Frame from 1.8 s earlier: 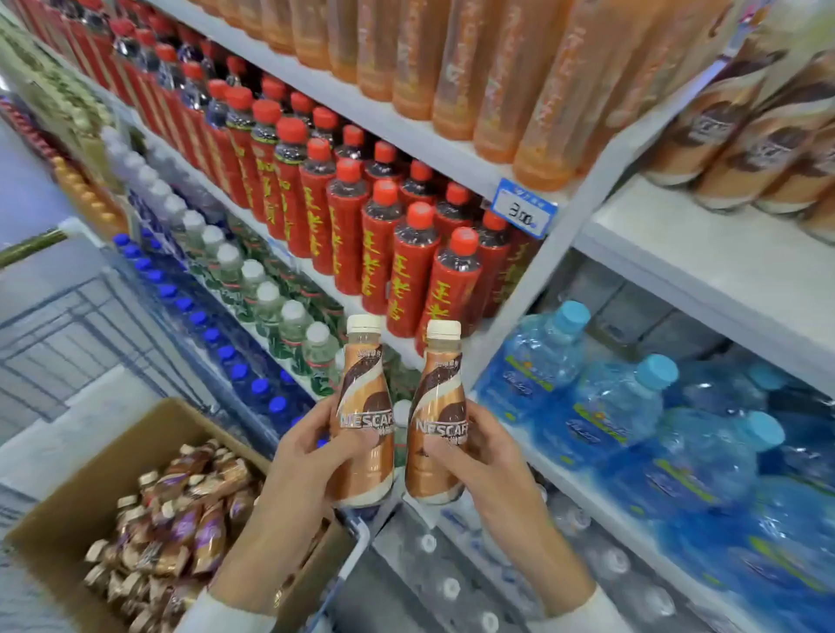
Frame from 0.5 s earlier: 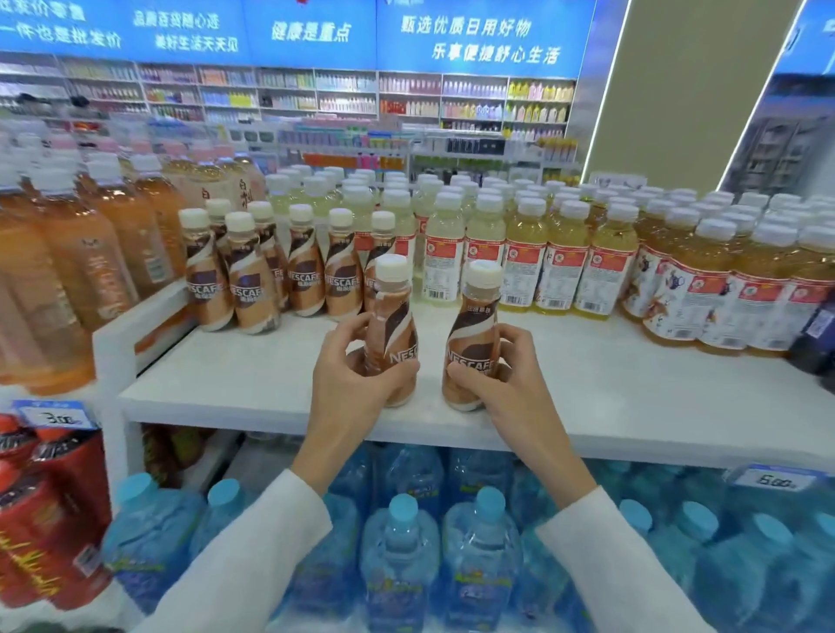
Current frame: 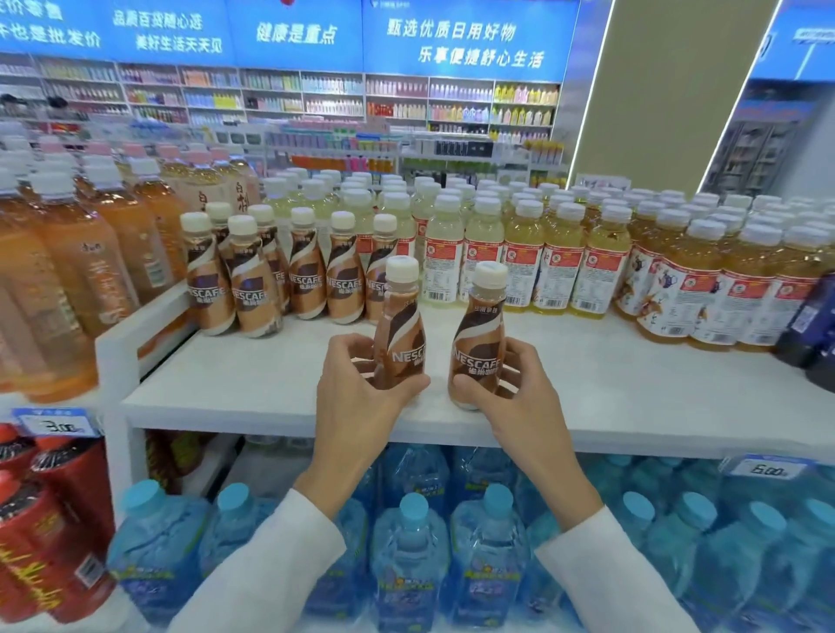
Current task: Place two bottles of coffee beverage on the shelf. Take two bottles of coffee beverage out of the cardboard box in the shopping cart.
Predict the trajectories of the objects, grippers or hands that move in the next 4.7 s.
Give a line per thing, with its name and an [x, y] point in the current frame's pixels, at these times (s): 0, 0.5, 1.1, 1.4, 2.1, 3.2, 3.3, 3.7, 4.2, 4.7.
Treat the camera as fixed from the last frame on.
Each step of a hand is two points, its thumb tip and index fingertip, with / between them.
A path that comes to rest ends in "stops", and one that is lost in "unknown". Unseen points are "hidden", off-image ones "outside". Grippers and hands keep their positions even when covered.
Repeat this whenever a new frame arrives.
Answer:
brown Nescafe coffee bottle: [399, 329] [408, 330] [391, 327] [310, 298] [288, 276] [289, 276] [288, 276] [287, 284] hidden hidden
brown Nescafe coffee bottle: [479, 335] [473, 336] [445, 332] [358, 302] [334, 281] [336, 282] [336, 282] [334, 288] hidden hidden
left hand: [432, 378]/[378, 343] [432, 376]/[392, 337] [407, 367]/[371, 332] [333, 339]/[301, 310] [311, 313]/[281, 300] [311, 314]/[273, 299] [311, 318]/[275, 303] [231, 441]/[214, 428] outside outside
right hand: [455, 380]/[487, 341] [450, 380]/[480, 342] [419, 384]/[449, 347] [344, 348]/[370, 314] [321, 321]/[352, 293] [323, 322]/[362, 293] [328, 328]/[362, 300] [308, 432]/[317, 387] outside outside

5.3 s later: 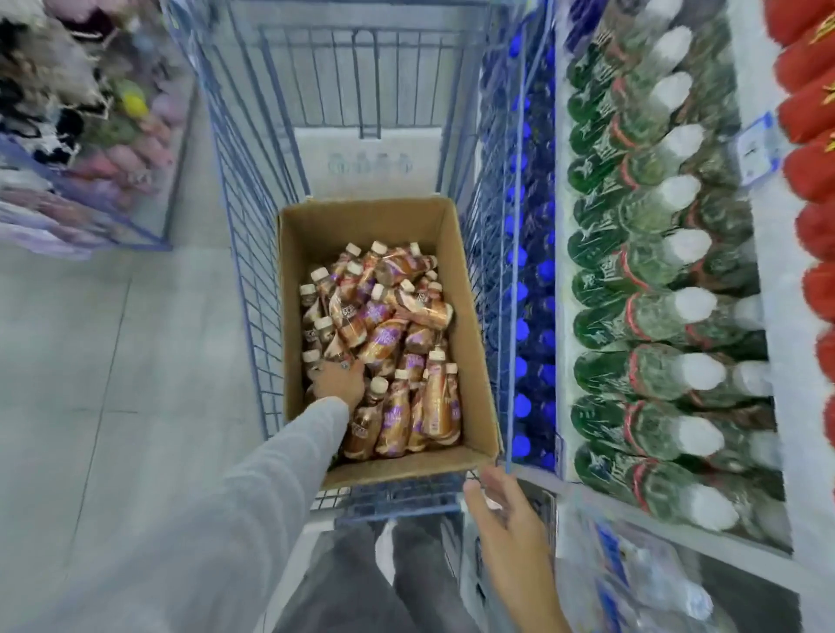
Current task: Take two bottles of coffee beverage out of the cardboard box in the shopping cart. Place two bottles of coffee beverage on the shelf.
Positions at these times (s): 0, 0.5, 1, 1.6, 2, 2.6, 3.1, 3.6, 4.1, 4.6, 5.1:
brown Nescafe coffee bottle: [335, 350] [338, 351] [328, 412] [298, 451] [301, 455] [331, 427] outside hidden hidden hidden hidden
brown Nescafe coffee bottle: [367, 420] [367, 420] [367, 420] [367, 420] [356, 407] [427, 412] outside hidden hidden hidden hidden
left hand: [360, 358]/[315, 366] [362, 369]/[321, 360] [348, 426]/[312, 405] [317, 463]/[300, 447] [318, 471]/[298, 455] [356, 441]/[338, 405] [655, 630]/[688, 624] unknown
right hand: [468, 481]/[475, 464] [460, 482]/[465, 470] [434, 407]/[449, 396] [365, 411]/[393, 395] [339, 427]/[375, 398] [417, 415]/[448, 382] outside unknown

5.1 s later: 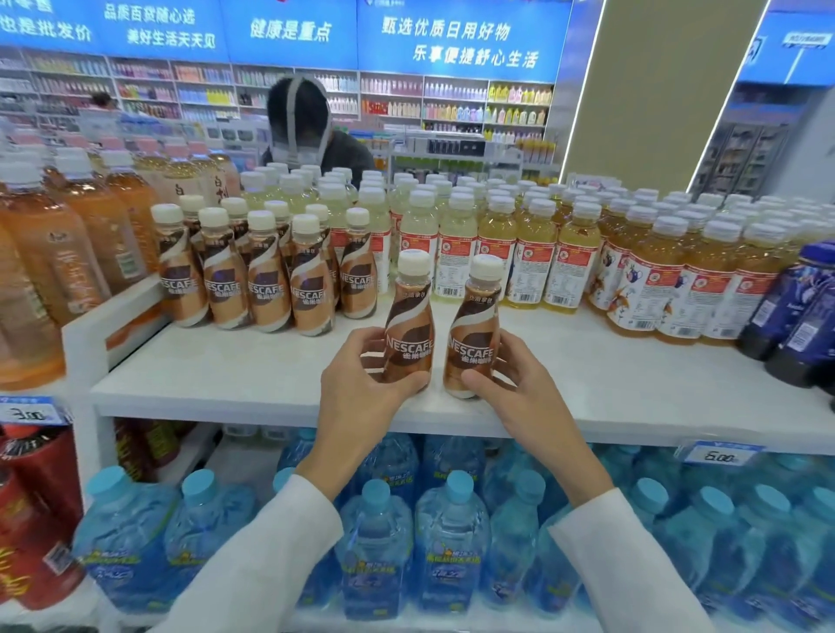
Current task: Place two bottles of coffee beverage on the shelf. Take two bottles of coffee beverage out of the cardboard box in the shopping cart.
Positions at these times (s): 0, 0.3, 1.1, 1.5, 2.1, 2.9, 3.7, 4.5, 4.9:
brown Nescafe coffee bottle: [408, 322] [409, 322] [289, 306] [168, 292] [156, 285] stops
brown Nescafe coffee bottle: [474, 326] [472, 326] [384, 297] [353, 282] stops
left hand: [431, 374]/[390, 332] [430, 373]/[388, 332] [304, 347]/[267, 316] [194, 336]/[149, 312] [181, 328]/[131, 302] [180, 324]/[134, 309] [42, 589]/[32, 569] outside outside
right hand: [462, 374]/[476, 332] [456, 379]/[477, 328] [365, 339]/[393, 309] [339, 320]/[367, 295] [339, 317]/[369, 289] [339, 315]/[371, 286] [329, 484]/[327, 458] outside outside

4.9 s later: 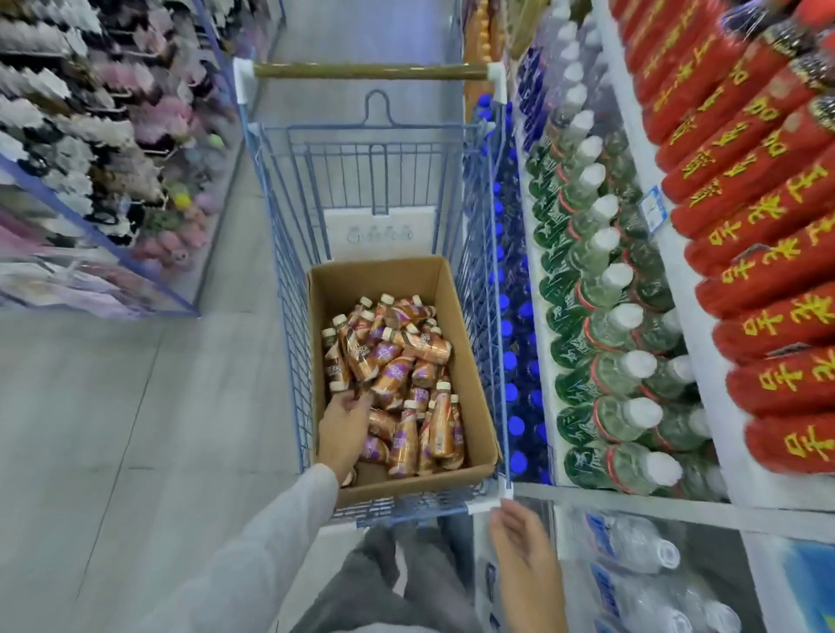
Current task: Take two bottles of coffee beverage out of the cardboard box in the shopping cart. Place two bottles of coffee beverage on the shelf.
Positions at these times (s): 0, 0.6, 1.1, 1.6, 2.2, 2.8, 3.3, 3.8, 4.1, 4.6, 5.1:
brown Nescafe coffee bottle: [356, 350] [359, 340] [363, 347] [357, 389] [437, 359] outside hidden hidden hidden hidden hidden
brown Nescafe coffee bottle: [421, 345] [421, 345] [421, 345] [414, 347] [510, 367] outside hidden hidden hidden hidden hidden
left hand: [369, 389]/[360, 391] [378, 353]/[344, 361] [381, 363]/[363, 368] [376, 411]/[360, 414] [447, 398]/[435, 377] outside unknown
right hand: [485, 511]/[492, 499] [464, 429]/[466, 422] [434, 352]/[438, 344] [418, 361]/[426, 336] [480, 388]/[512, 370] outside unknown

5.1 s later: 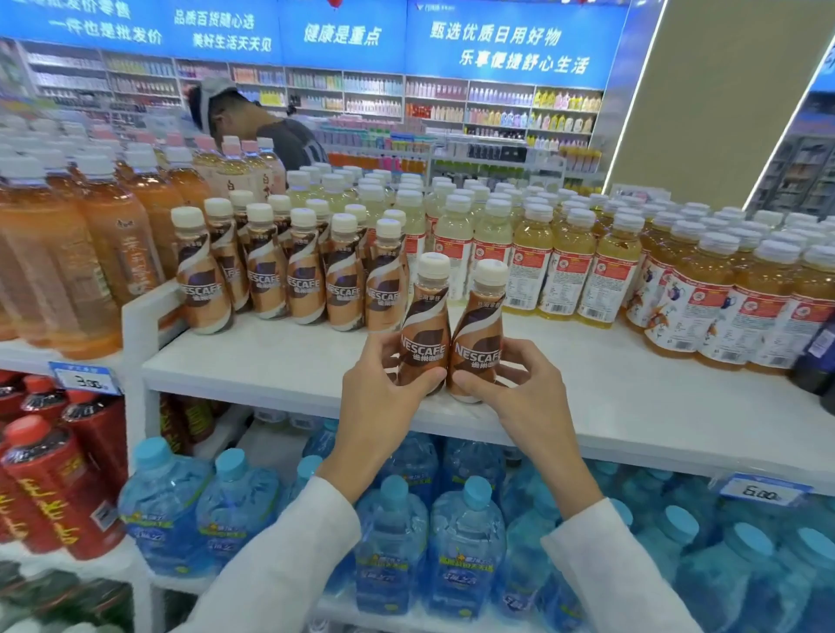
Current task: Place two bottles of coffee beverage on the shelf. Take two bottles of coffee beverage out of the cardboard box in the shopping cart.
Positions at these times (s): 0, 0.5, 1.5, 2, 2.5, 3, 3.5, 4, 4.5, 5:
brown Nescafe coffee bottle: [424, 325] [267, 295] [239, 277] stops
brown Nescafe coffee bottle: [478, 332] [312, 298] [285, 282] stops
left hand: [445, 370]/[410, 333] [283, 330]/[254, 304] [257, 313]/[225, 300] [256, 311]/[222, 299] [261, 314]/[223, 298] [157, 467]/[140, 451] outside outside outside outside
right hand: [455, 377]/[486, 341] [290, 336]/[328, 307] [264, 317]/[307, 293] [264, 318]/[306, 291] [262, 318]/[311, 289] [248, 441]/[250, 416] outside outside outside outside

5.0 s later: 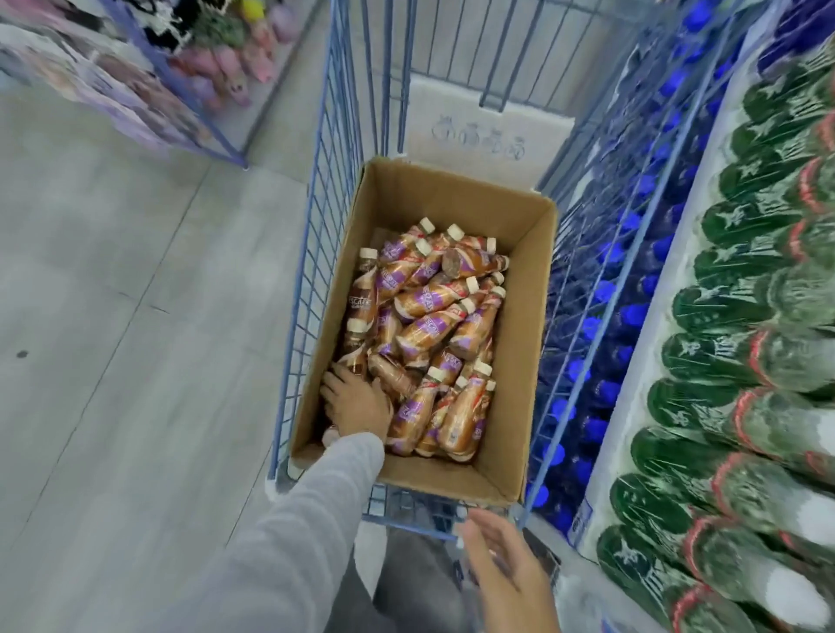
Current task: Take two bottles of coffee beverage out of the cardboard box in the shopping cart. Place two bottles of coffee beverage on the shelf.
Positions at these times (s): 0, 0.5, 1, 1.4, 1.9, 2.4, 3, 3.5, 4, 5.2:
brown Nescafe coffee bottle: [351, 355] [356, 353] [269, 397] [254, 428] [334, 435] outside hidden hidden hidden hidden
brown Nescafe coffee bottle: [363, 287] [363, 287] [364, 290] [373, 308] [474, 396] outside hidden hidden hidden hidden
left hand: [376, 378]/[331, 366] [376, 366]/[349, 359] [285, 405]/[279, 394] [267, 436]/[266, 424] [361, 471]/[366, 440] outside unknown
right hand: [463, 519]/[462, 514] [476, 461]/[474, 456] [350, 309]/[377, 297] [357, 308]/[389, 303] [453, 438]/[488, 399] outside unknown

